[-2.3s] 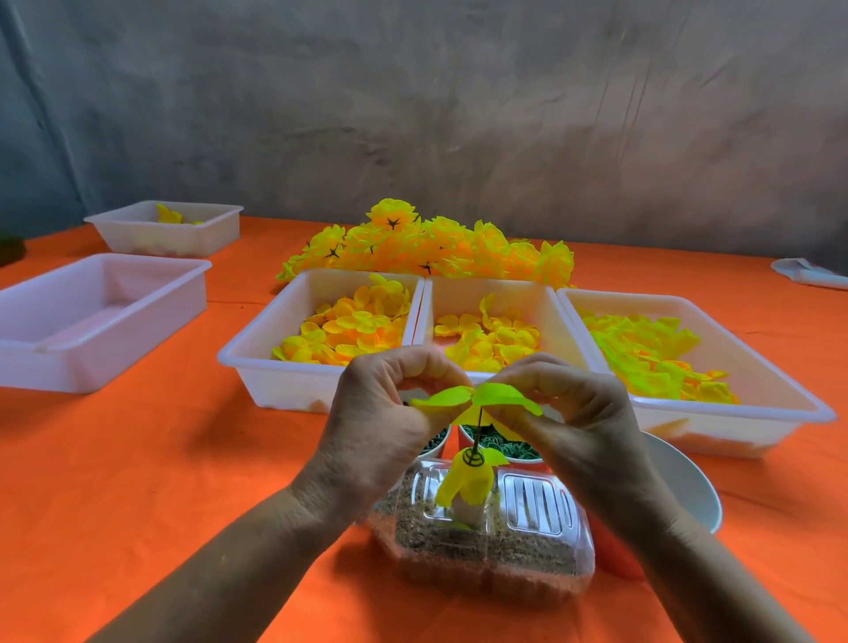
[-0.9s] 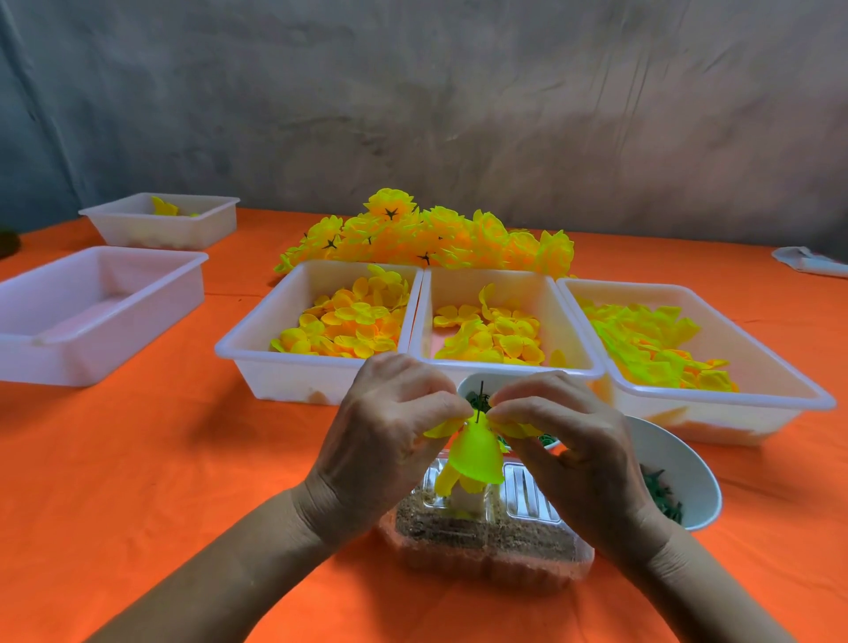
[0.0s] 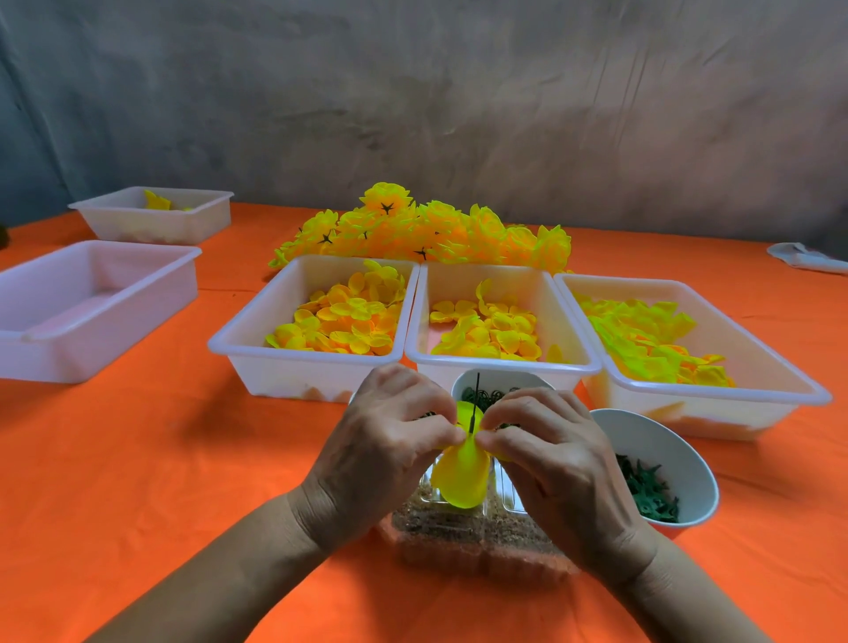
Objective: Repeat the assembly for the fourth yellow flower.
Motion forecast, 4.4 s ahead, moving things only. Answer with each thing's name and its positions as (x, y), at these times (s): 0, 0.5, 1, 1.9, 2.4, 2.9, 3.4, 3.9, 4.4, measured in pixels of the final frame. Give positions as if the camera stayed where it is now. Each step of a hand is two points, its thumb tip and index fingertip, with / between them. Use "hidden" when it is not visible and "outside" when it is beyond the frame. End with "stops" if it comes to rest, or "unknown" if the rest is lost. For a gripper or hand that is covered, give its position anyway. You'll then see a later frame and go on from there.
yellow rounded four-lobed petal layer: hidden hidden hidden (446, 315) (483, 296) (491, 313) (488, 335) (493, 372) (491, 368)
left hand: (459, 415)/(453, 430) (481, 429)/(467, 416) (486, 430)/(477, 425) unknown
right hand: (491, 423)/(487, 439) (506, 434)/(484, 433) (489, 473)/(493, 445) (452, 331)/(460, 345) (494, 320)/(494, 314) (503, 331)/(505, 332) (492, 346)/(494, 334) (527, 328)/(496, 329) (503, 361)/(477, 338)

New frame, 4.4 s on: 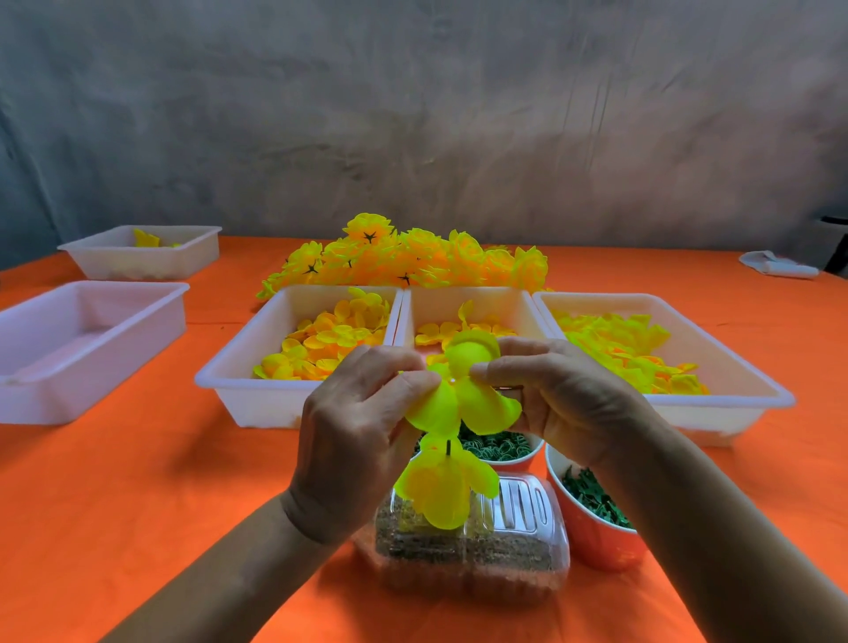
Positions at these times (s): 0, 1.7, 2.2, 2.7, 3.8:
yellow rounded four-lobed petal layer: (461, 388) (459, 427) (458, 439) (457, 441) (457, 462)
left hand: (422, 389)/(426, 376) (417, 423)/(427, 412) unknown
right hand: (470, 381)/(449, 361) (449, 415)/(441, 385) (441, 425)/(436, 384) (438, 428)/(433, 388) (444, 443)/(440, 410)

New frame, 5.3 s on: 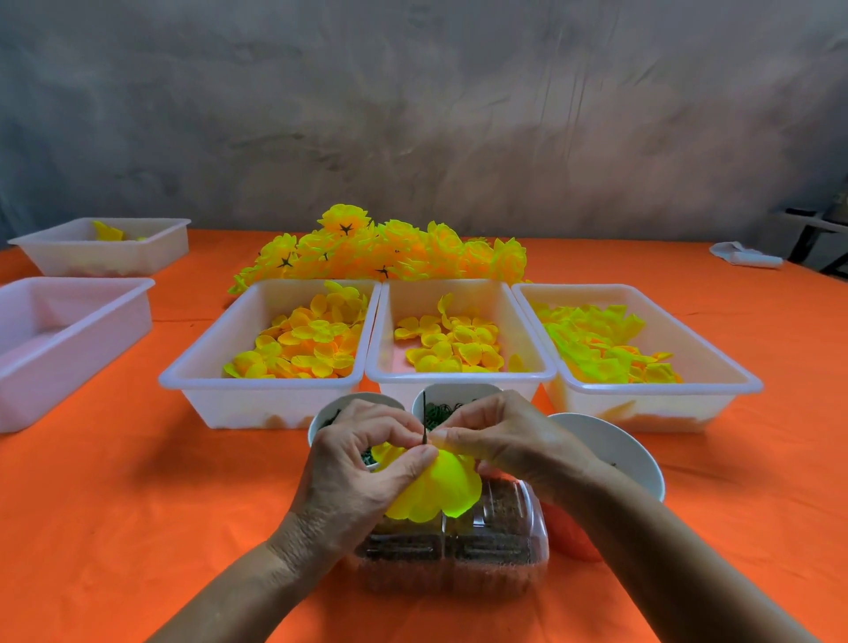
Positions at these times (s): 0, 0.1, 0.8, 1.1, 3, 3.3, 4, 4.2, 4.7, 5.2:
yellow-green pointed petal layer: hidden hidden hidden (597, 315) hidden (520, 348) (420, 405) stops
right hand: (424, 434)/(429, 450) (443, 412)/(444, 422) (594, 374)/(575, 370) (599, 319)/(606, 306) unknown

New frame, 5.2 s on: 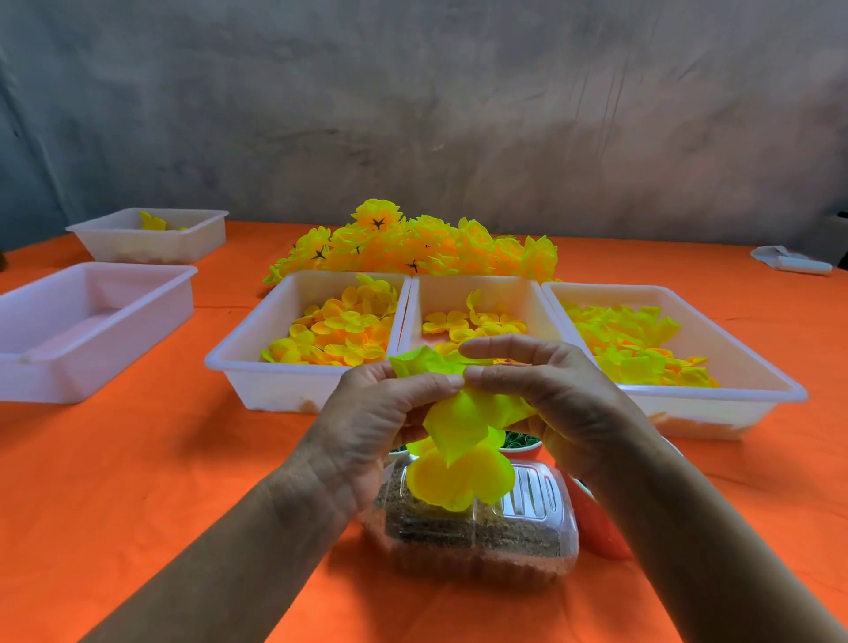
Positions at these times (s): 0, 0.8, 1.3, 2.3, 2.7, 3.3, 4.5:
yellow-green pointed petal layer: (458, 395) (461, 400) (466, 418) (461, 449) (459, 454) (462, 454) (465, 452)
left hand: (469, 392)/(462, 375) (463, 391)/(458, 385) (454, 395)/(446, 399) (444, 431)/(436, 442) (451, 432)/(414, 449) (478, 439)/(466, 429) (478, 438)/(460, 436)
right hand: (464, 384)/(454, 359) (456, 387)/(439, 360) (462, 404)/(446, 366) (463, 443)/(443, 396) (457, 444)/(451, 403) (477, 438)/(463, 403) (620, 349)/(624, 350)

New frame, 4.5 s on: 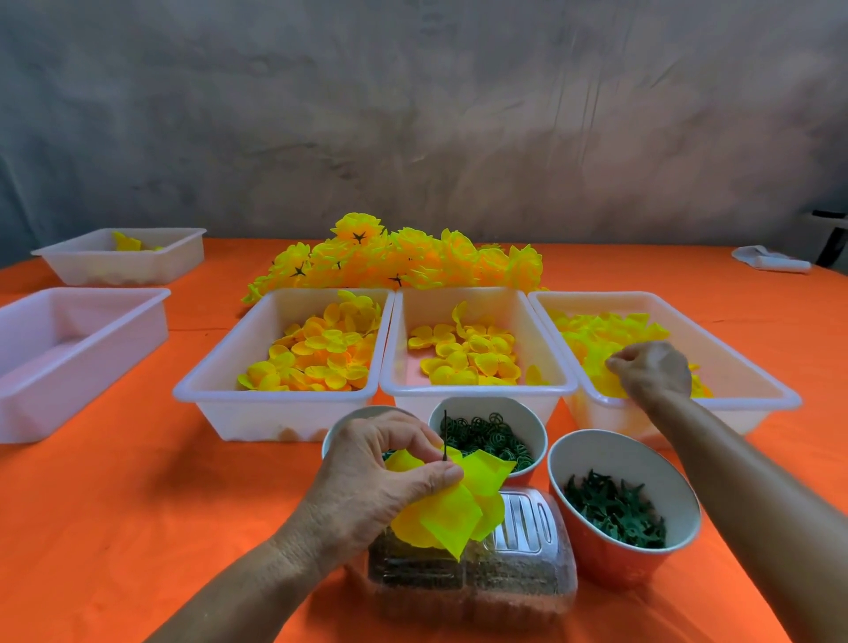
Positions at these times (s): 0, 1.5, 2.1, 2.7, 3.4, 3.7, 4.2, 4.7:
yellow-green pointed petal layer: hidden (633, 331) (609, 347) (622, 329) (482, 364) (465, 363) (445, 393) (447, 391)
left hand: (464, 473)/(446, 470) (465, 472)/(448, 466) (464, 471)/(449, 466) (469, 470)/(449, 467) (457, 474)/(450, 459) (388, 352)/(404, 382) (430, 398)/(419, 368) (433, 387)/(429, 361)
right hand: (610, 360)/(615, 361) (616, 336)/(627, 338) (604, 337)/(622, 331) (622, 331)/(635, 328) (491, 375)/(486, 365) (483, 386)/(472, 361) (467, 402)/(451, 352) (458, 400)/(444, 358)

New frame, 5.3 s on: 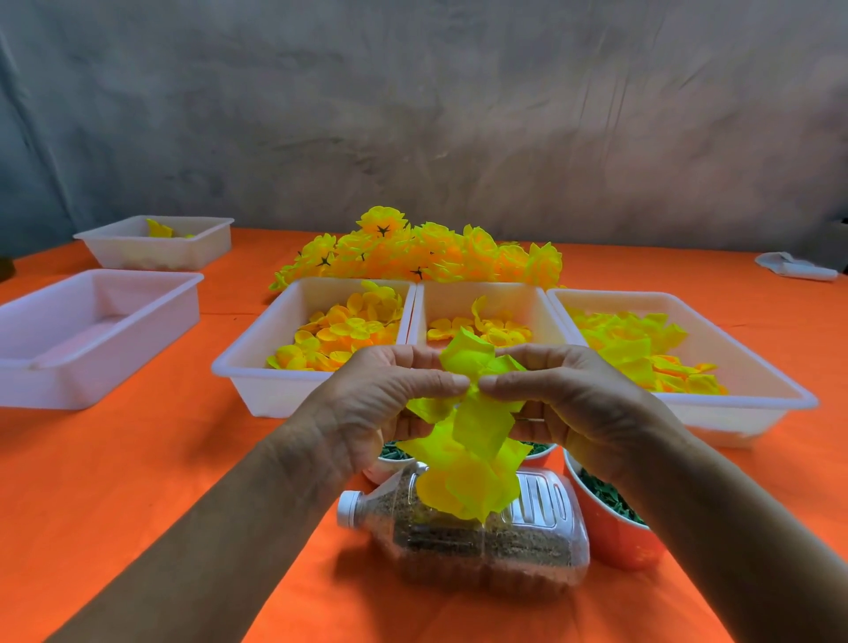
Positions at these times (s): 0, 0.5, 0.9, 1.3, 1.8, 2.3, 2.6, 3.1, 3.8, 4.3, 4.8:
yellow-green pointed petal layer: (473, 390) (474, 399) (472, 406) (472, 419) (471, 428) (471, 438) (470, 438) (467, 448) (473, 457) (471, 466) (471, 466)
left hand: (472, 389)/(466, 368) (471, 404)/(474, 380) (469, 404)/(463, 375) (467, 395)/(460, 374) (470, 402)/(466, 376) (468, 418)/(466, 389) (465, 428)/(468, 395) (461, 438)/(457, 411) (489, 449)/(476, 439) stops
right hand: (481, 395)/(469, 369) (469, 406)/(475, 374) (469, 402)/(474, 378) (469, 416)/(467, 381) (476, 422)/(466, 405) (474, 434)/(467, 421) (471, 441)/(469, 426) (469, 452)/(493, 443) (468, 452)/(490, 434) (614, 364)/(617, 353) (641, 380)/(647, 378)

